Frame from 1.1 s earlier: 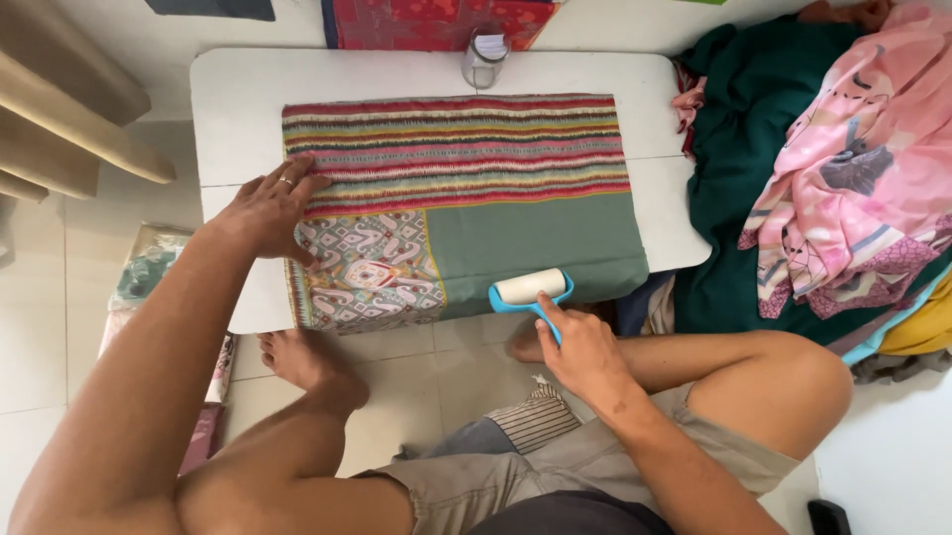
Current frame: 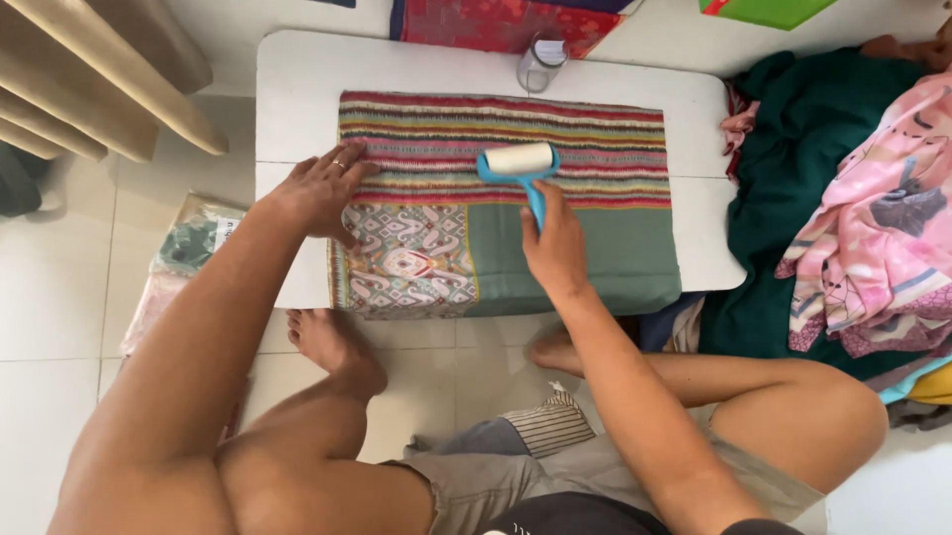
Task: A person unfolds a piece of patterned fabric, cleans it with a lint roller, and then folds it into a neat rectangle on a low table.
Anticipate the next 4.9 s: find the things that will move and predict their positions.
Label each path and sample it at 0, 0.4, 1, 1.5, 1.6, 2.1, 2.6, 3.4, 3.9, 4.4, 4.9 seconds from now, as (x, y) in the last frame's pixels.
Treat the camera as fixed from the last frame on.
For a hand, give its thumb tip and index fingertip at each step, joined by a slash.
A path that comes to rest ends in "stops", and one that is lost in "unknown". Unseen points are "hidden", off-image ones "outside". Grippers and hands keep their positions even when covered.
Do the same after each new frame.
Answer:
blue lint roller: (521, 169) (522, 291) (480, 99) (507, 282) (510, 290) (450, 156) (442, 158) (398, 217) (376, 104) (419, 266) outside
left hand: (350, 250)/(374, 167) (351, 251)/(376, 163) (348, 246)/(374, 160) (347, 244)/(371, 158) (348, 243)/(371, 158) (361, 245)/(371, 156) (346, 198)/(351, 141) (310, 167)/(332, 128) (280, 148)/(312, 103) (336, 153)/(364, 127) (334, 165)/(365, 138)
right hand: (528, 214)/(535, 182) (533, 334)/(533, 305) (483, 141)/(491, 115) (520, 328)/(521, 299) (517, 338)/(517, 309) (453, 192)/(460, 170) (438, 205)/(447, 180) (405, 259)/(409, 235) (370, 142)/(381, 119) (440, 312)/(440, 277) (921, 6)/outside

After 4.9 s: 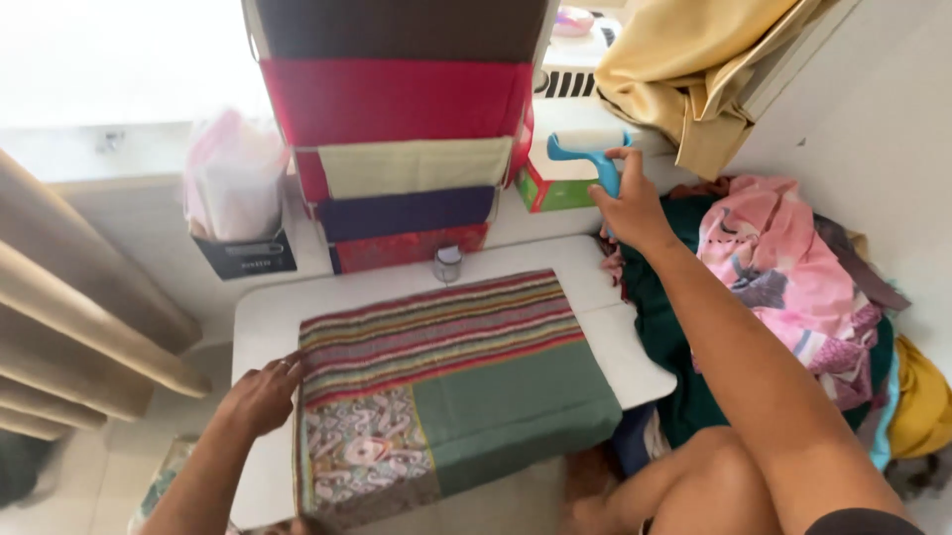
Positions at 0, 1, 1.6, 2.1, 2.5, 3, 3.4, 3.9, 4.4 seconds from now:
blue lint roller: (592, 153) (552, 188) stops
striped and green patterned fabric: (446, 383) (446, 383) (450, 379) (446, 363) (447, 360) (454, 407) (453, 419) (457, 421) (460, 429)
left hand: (281, 395)/(305, 365) (303, 336)/(316, 312) (305, 339)/(299, 332) (296, 319)/(291, 314) (297, 329)/(296, 324) (319, 464)/(306, 457) (299, 495)/(312, 487) (323, 511)/(315, 501) (294, 433)/(302, 406)
right hand: (597, 189)/(610, 160) (522, 293)/(507, 271) (531, 292)/(529, 286) (534, 273)/(537, 270) (555, 282)/(553, 278) (593, 389)/(587, 387) (597, 415)/(592, 409) (587, 424)/(596, 407) (567, 369)/(556, 352)

